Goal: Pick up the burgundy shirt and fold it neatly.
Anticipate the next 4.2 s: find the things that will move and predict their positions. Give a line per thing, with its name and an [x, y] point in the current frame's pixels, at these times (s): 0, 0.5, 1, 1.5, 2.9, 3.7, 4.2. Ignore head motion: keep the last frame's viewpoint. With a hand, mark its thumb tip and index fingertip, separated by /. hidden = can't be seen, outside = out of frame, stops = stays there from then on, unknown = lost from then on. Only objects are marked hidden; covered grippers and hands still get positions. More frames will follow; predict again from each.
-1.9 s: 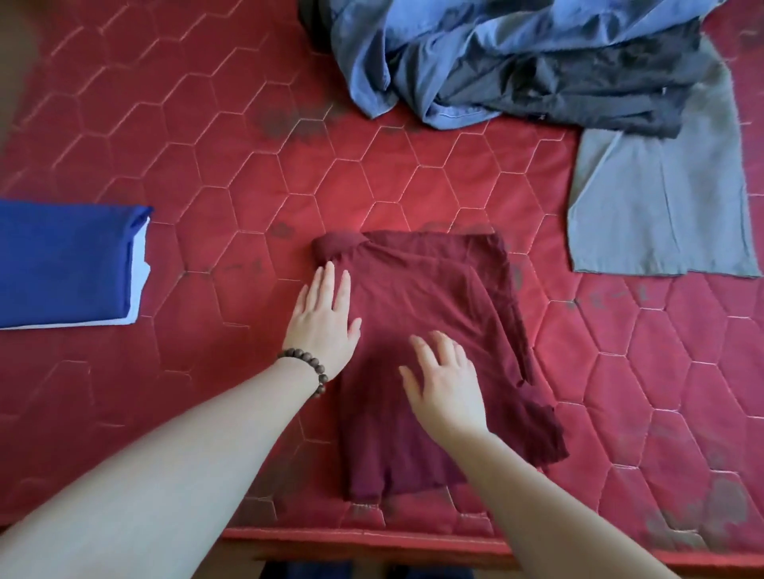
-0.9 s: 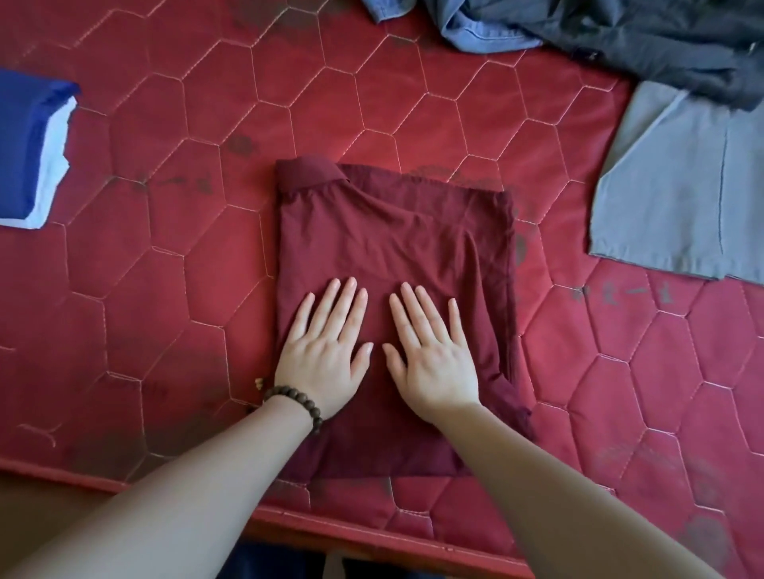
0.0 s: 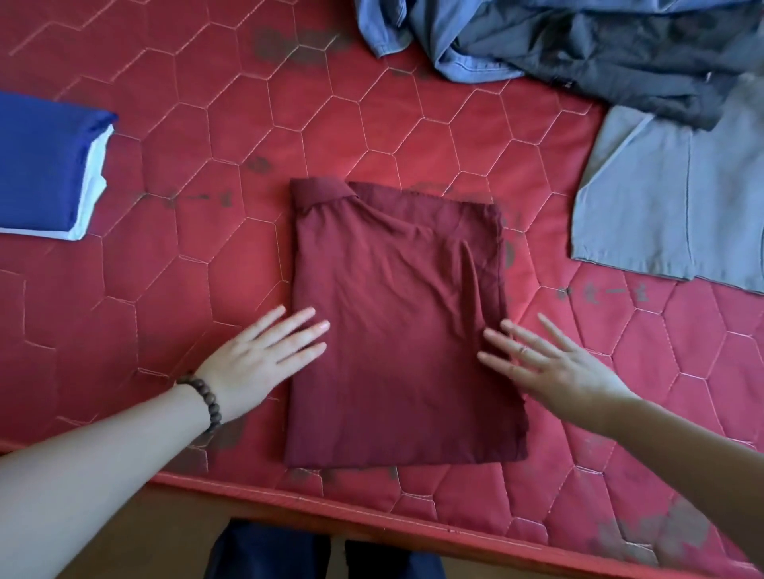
burgundy shirt: [401, 328] [401, 260] [401, 248] [396, 261] [361, 282] outside outside
left hand: [270, 354]/[321, 334] [302, 279]/[319, 275] [305, 225]/[316, 238] [358, 240]/[358, 216] [288, 251]/[287, 220] outside outside
right hand: [542, 385]/[482, 346] [488, 276]/[480, 284] [478, 272]/[477, 273] [418, 258]/[428, 225] [422, 281]/[437, 245] [25, 136]/[34, 86] [9, 143]/[35, 102]

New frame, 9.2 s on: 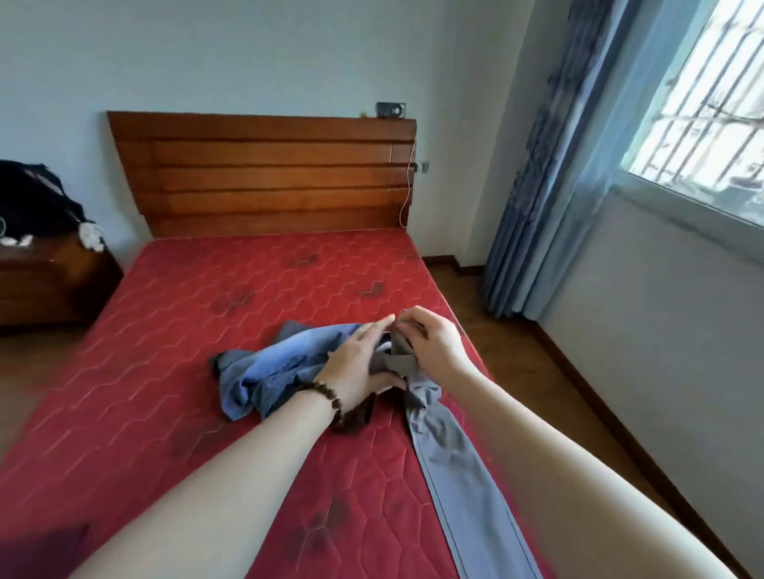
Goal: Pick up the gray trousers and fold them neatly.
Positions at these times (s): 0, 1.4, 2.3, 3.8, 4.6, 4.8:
gray trousers: [451, 460] [342, 468] [239, 468] [248, 399] [246, 343] [265, 335]
left hand: [401, 374]/[394, 327] [301, 392]/[273, 311] [129, 376]/[123, 315] [239, 230]/[234, 209] [16, 156]/outside [22, 171]/[4, 183]
right hand: [404, 327]/[399, 330] [285, 344]/[273, 345] [247, 372]/[265, 377] [293, 330]/[290, 264] [392, 219]/[392, 210] [400, 178]/[401, 184]

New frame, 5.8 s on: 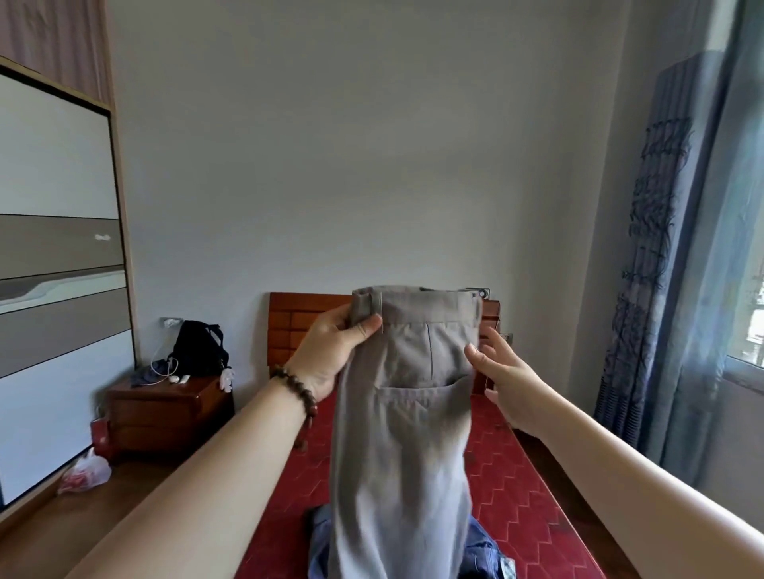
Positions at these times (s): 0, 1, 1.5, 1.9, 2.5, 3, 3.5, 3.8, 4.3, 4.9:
gray trousers: [403, 442] [402, 446] [385, 526] outside outside outside outside outside outside outside
left hand: [382, 320]/[389, 316] [321, 327]/[325, 307] [246, 383]/[235, 367] outside unknown
right hand: [460, 344]/[470, 327] [462, 397]/[460, 379] outside unknown

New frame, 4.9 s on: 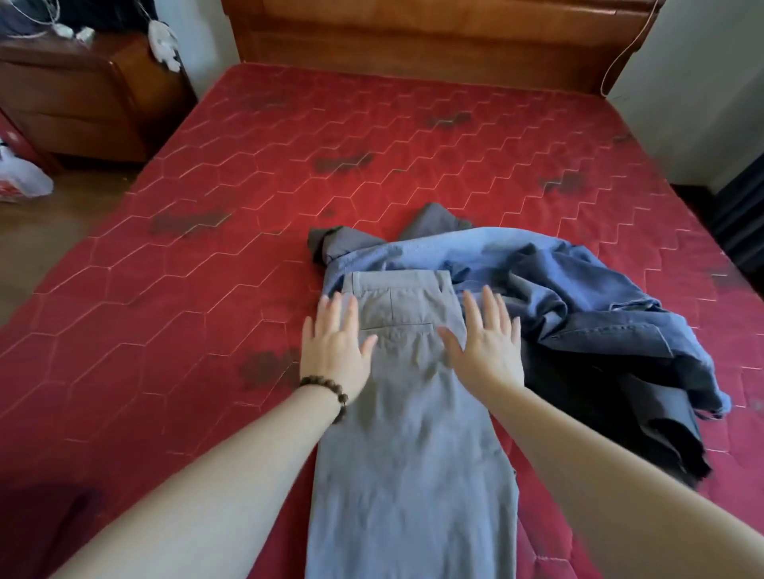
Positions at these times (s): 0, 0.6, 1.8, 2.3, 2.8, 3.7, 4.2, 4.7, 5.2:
gray trousers: [412, 442] [412, 442] [412, 442] [412, 442] [412, 442] [412, 442] [412, 442] outside outside
left hand: [370, 329]/[348, 291] [401, 360]/[391, 318] [398, 416]/[388, 379] [380, 531]/[368, 478] outside outside outside outside outside
right hand: [443, 323]/[471, 289] [406, 354]/[410, 320] [411, 414]/[414, 377] [423, 524]/[441, 473] outside outside outside outside outside

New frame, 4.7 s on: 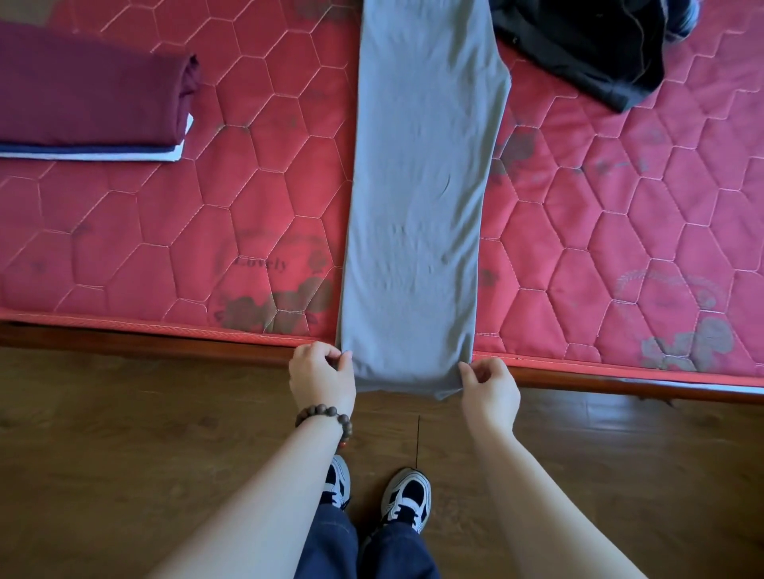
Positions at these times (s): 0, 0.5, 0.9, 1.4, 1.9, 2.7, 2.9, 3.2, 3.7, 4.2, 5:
gray trousers: [418, 185] [419, 187] [417, 201] [414, 227] [418, 200] [415, 216] [417, 226] [430, 202] [432, 81] [422, 111] [423, 118]
left hand: [346, 352]/[341, 357] [353, 343]/[342, 359] [354, 370]/[349, 385] [351, 396]/[341, 415] [398, 309]/[400, 280] [365, 365]/[343, 380] [363, 383]/[354, 384] [344, 381]/[350, 345] [348, 156]/[366, 139] [368, 177]/[366, 186] [362, 101]/[359, 92]
right hand: [467, 363]/[469, 372] [466, 359]/[465, 368] [461, 360]/[471, 368] [439, 396]/[445, 406] [406, 312]/[406, 283] [440, 370]/[441, 377] [436, 387]/[440, 388] [482, 407]/[477, 377] [497, 153]/[488, 151] [456, 194]/[461, 205] [470, 121]/[474, 121]

